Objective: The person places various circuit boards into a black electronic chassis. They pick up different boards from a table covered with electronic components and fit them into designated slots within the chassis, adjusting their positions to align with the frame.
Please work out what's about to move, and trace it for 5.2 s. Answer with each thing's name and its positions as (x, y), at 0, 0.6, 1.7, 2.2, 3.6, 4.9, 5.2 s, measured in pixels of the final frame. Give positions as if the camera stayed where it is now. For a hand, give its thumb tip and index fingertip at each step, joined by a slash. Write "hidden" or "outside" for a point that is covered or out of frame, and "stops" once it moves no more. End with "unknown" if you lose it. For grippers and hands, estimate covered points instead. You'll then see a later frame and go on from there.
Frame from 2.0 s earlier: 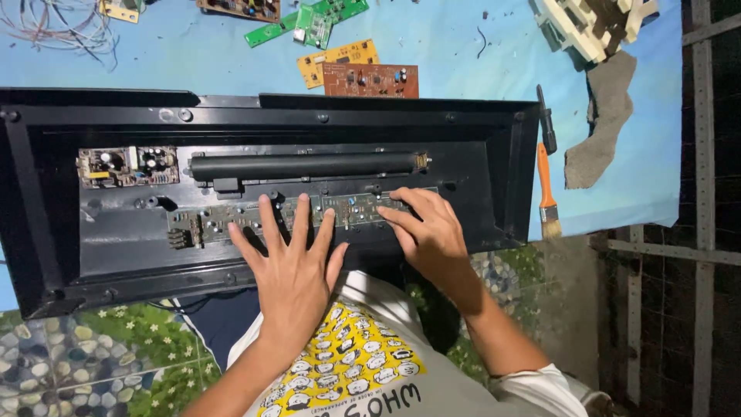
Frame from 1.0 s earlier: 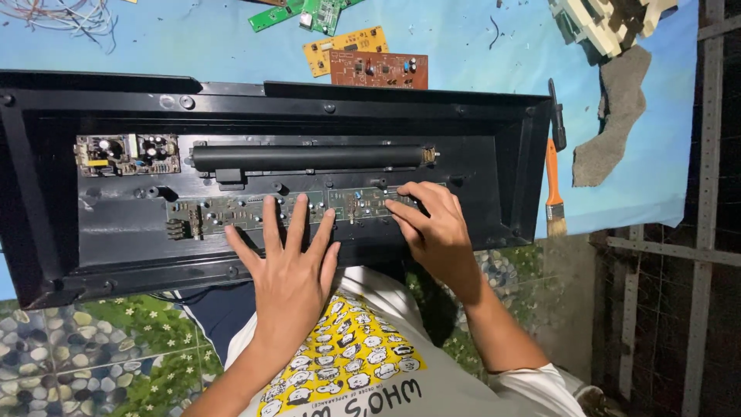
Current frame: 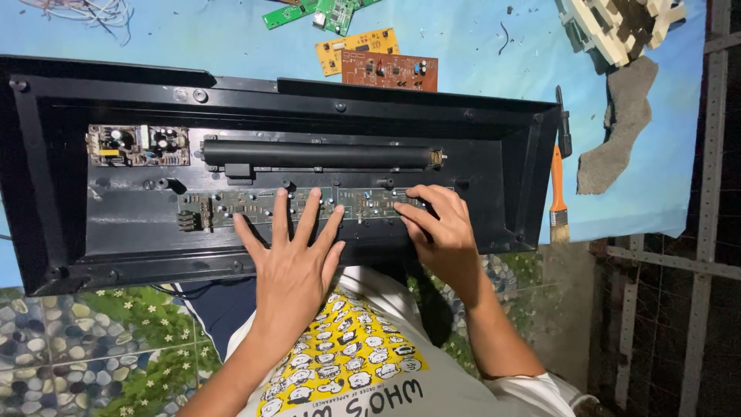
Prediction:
left hand: (342, 244)/(336, 208) (341, 244)/(337, 208) (332, 246)/(340, 206) (333, 247)/(333, 204) (330, 246)/(334, 226) (326, 238)/(334, 231) (323, 237)/(331, 232)
right hand: (407, 221)/(399, 205) (406, 220)/(401, 207) (404, 220)/(398, 206) (405, 222)/(400, 205) (454, 225)/(458, 208) (415, 227)/(403, 207) (415, 229)/(405, 210)

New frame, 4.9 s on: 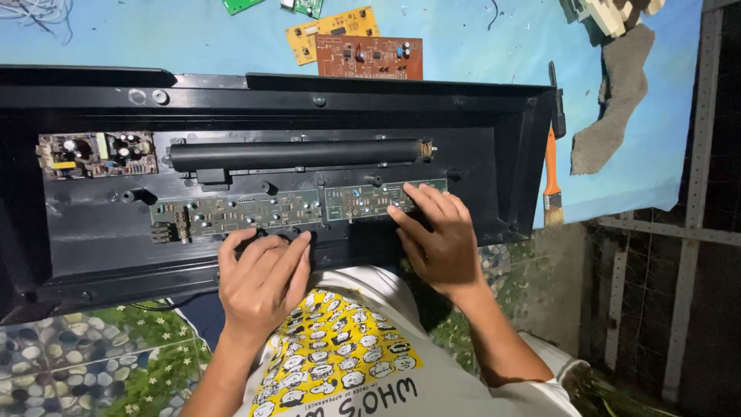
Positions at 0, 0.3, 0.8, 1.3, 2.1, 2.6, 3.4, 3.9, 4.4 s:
tan circuit board with yellow capacitor: hidden hidden hidden outside outside outside outside (110, 3) outside
left hand: (303, 244)/(310, 237) (300, 244)/(307, 238) (276, 252)/(279, 244) (244, 265)/(248, 256) (66, 224)/(55, 215) (51, 226)/(40, 214) (53, 225)/(42, 214) (31, 252)/(19, 248) outside
right hand: (398, 226)/(384, 206) (398, 228)/(386, 209) (337, 244)/(329, 223) (340, 225)/(330, 195) (299, 1)/outside outside outside (194, 35)/outside (44, 254)/outside

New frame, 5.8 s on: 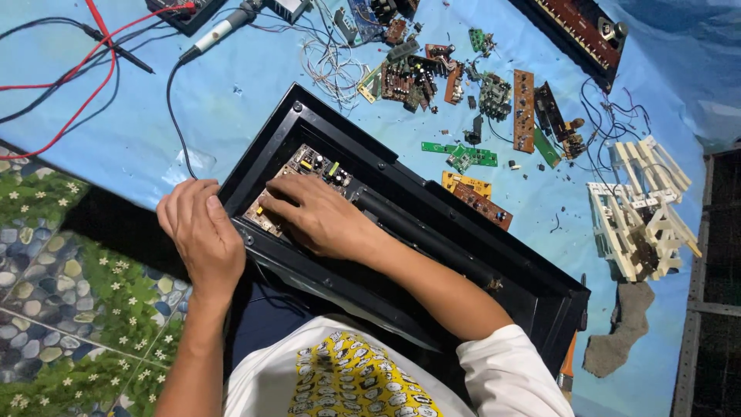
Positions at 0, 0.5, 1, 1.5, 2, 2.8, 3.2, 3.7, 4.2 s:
right hand: (304, 223)/(263, 198) (277, 248)/(262, 219) (276, 250)/(266, 219) (281, 251)/(267, 223) (274, 249)/(263, 221) (287, 260)/(270, 226) (284, 258)/(270, 227) (288, 246)/(276, 216) (291, 238)/(272, 209)

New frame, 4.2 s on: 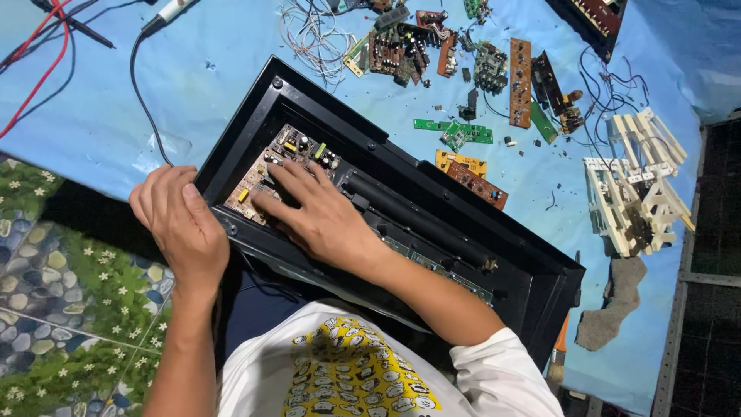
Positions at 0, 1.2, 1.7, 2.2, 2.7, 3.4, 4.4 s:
left hand: (192, 186)/(196, 174) (191, 189)/(197, 175) (192, 189)/(198, 176) (192, 187)/(198, 172) (202, 179)/(208, 167) (206, 177)/(211, 166) (208, 173)/(214, 158)
right hand: (279, 221)/(257, 191) (270, 220)/(251, 198) (303, 199)/(300, 158) (300, 198)/(307, 155) (347, 178)/(352, 129) (443, 82)/(453, 57) (479, 34)/(474, 19)

